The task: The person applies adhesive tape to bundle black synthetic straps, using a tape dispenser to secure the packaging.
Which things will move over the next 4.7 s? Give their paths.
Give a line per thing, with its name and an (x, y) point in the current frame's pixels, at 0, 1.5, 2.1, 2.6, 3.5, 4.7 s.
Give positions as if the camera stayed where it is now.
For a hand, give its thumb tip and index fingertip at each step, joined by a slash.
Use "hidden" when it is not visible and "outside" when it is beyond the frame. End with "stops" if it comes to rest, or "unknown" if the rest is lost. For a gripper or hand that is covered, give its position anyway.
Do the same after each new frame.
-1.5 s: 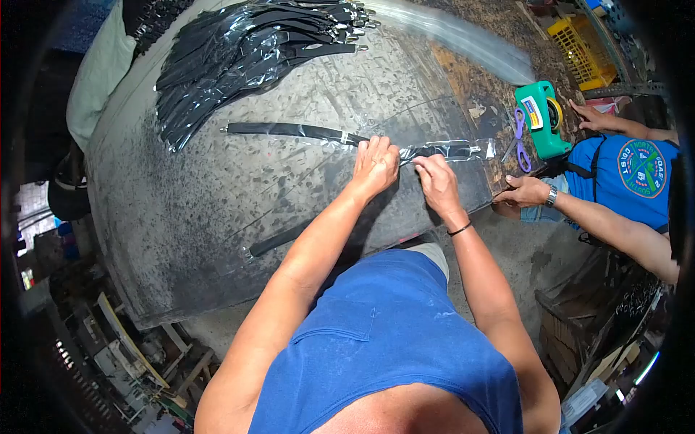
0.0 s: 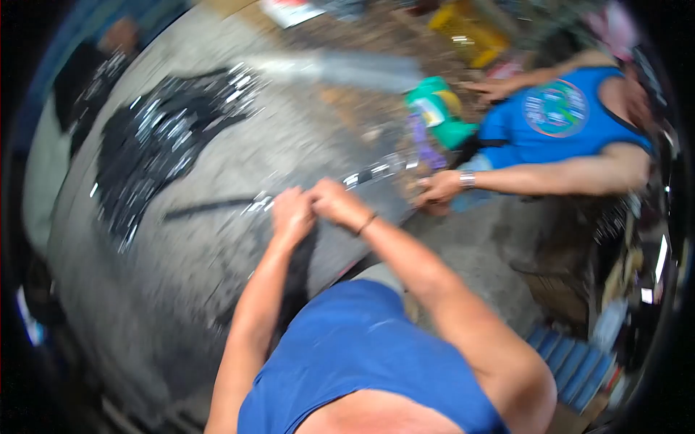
left hand: (308, 206)/(308, 203) (306, 209)/(304, 204) (306, 207)/(304, 203) (306, 207)/(304, 201) (321, 228)/(305, 207) (277, 226)/(258, 210)
right hand: (314, 206)/(308, 204) (313, 195)/(317, 197) (321, 201)/(315, 194) (312, 203)/(313, 200) (312, 199)/(316, 196) (331, 212)/(312, 200)

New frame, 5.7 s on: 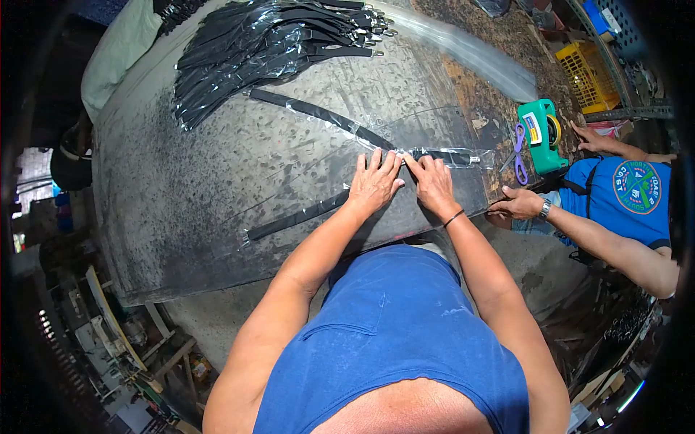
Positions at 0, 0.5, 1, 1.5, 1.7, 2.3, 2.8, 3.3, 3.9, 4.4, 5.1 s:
piece of clear adhesive tape: hidden hidden hidden hidden hidden hidden (564, 169) (564, 172) (447, 255) (446, 265) (457, 220)
right hand: (420, 176)/(410, 158) (419, 175)/(408, 159) (501, 189)/(499, 183) (566, 158)/(564, 157) (557, 155)/(555, 155) (559, 167)/(565, 166) (564, 169)/(567, 168) (560, 178)/(568, 172) (441, 262)/(445, 256) (440, 266)/(442, 276) (458, 220)/(463, 221)

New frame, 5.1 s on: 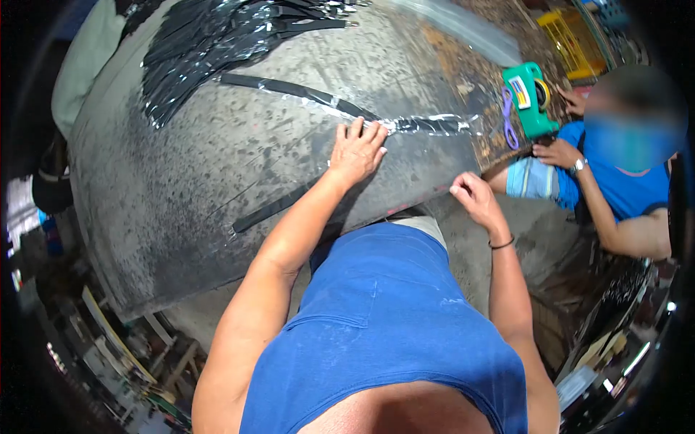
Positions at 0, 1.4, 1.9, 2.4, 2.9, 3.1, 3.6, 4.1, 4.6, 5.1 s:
piece of clear adhesive tape: (453, 189) (389, 124) (391, 124) (393, 125) (391, 125) (391, 127) (392, 127) hidden hidden hidden
right hand: (454, 189)/(459, 190) (395, 124)/(397, 119) (396, 115)/(397, 101) (403, 134)/(397, 120) (394, 131)/(395, 118) (393, 136)/(403, 124) (393, 133)/(409, 128) (536, 160)/(535, 162) (550, 118)/(547, 119) (551, 126)/(555, 123)

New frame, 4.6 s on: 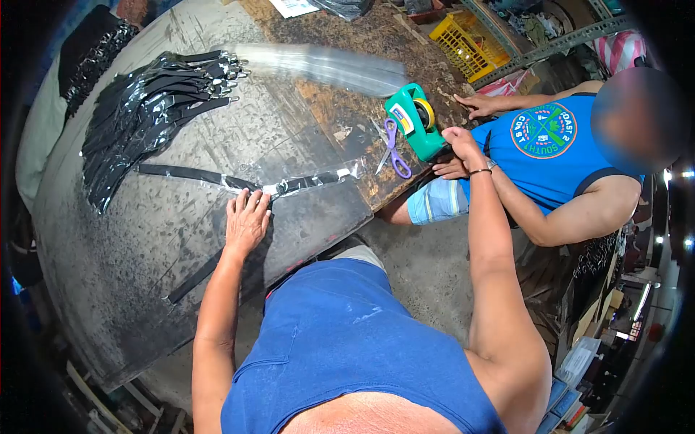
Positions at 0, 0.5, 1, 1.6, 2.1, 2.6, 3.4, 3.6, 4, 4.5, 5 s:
piece of clear adhesive tape: hidden (445, 138) (446, 142) (354, 188) (282, 208) (276, 196) (260, 193) (263, 194) (270, 191) hidden hidden
left hand: (267, 214)/(267, 194) (268, 213)/(267, 194) (268, 212)/(267, 195) (269, 197)/(266, 188) (273, 223)/(274, 221) (258, 225)/(251, 210) (265, 225)/(258, 207) (264, 224)/(258, 207) (262, 226)/(255, 206) (265, 145)/(237, 120) (295, 165)/(281, 139)
right hand: (442, 133)/(441, 135) (444, 140)/(450, 136) (446, 147)/(451, 140) (365, 194)/(359, 178) (296, 204)/(295, 197) (278, 197)/(284, 197) (263, 192)/(265, 189) (264, 194)/(266, 189) (265, 186)/(275, 169) (309, 220)/(314, 211) (309, 225)/(311, 215)

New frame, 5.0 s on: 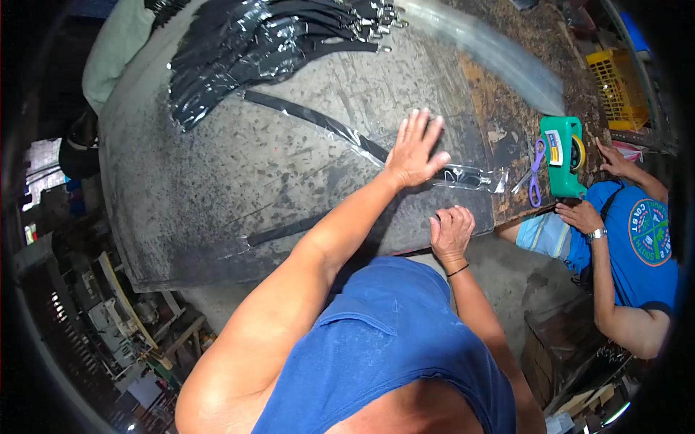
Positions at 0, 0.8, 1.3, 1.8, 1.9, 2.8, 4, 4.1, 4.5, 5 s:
black Y-shaped suspender in clear plastic sleeves: (407, 168) (407, 168) (407, 168) (401, 174) (400, 178) (54, 185) (47, 183) (41, 186) (138, 121) (213, 115)
left hand: (446, 155)/(438, 119) (441, 200)/(451, 168) (445, 210)/(457, 182) (460, 199)/(466, 161) (454, 189)/(460, 155) unknown
right hand: (433, 219)/(440, 211) (496, 205)/(499, 200) (480, 189)/(491, 177) (471, 190)/(478, 170) (466, 190)/(471, 167) (457, 186)/(454, 177) (187, 325)/(120, 228) unknown

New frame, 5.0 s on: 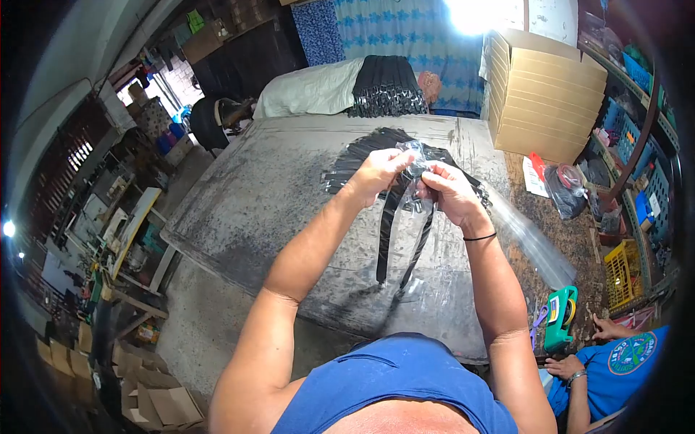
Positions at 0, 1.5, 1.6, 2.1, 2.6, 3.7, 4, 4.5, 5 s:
black Y-shaped suspender in clear plastic sleeves: (410, 184) (412, 167) (406, 158) (418, 145) (462, 204) (448, 307) (448, 306) (453, 311) (451, 304)
left hand: (411, 152)/(412, 166) (366, 158)/(400, 161) (348, 170)/(389, 179) (395, 195)/(432, 201) (356, 294)/(373, 303) (376, 273)/(384, 254) (404, 293)/(412, 276) (419, 277)/(410, 275) (422, 272)/(425, 262)
right hand: (424, 174)/(420, 172) (396, 123)/(393, 102) (382, 113)/(384, 87) (341, 17)/(313, 11) (472, 96)/(472, 62) (476, 318)/(499, 308) (481, 302)/(503, 296) (493, 325)/(498, 327) (492, 325)/(508, 318)

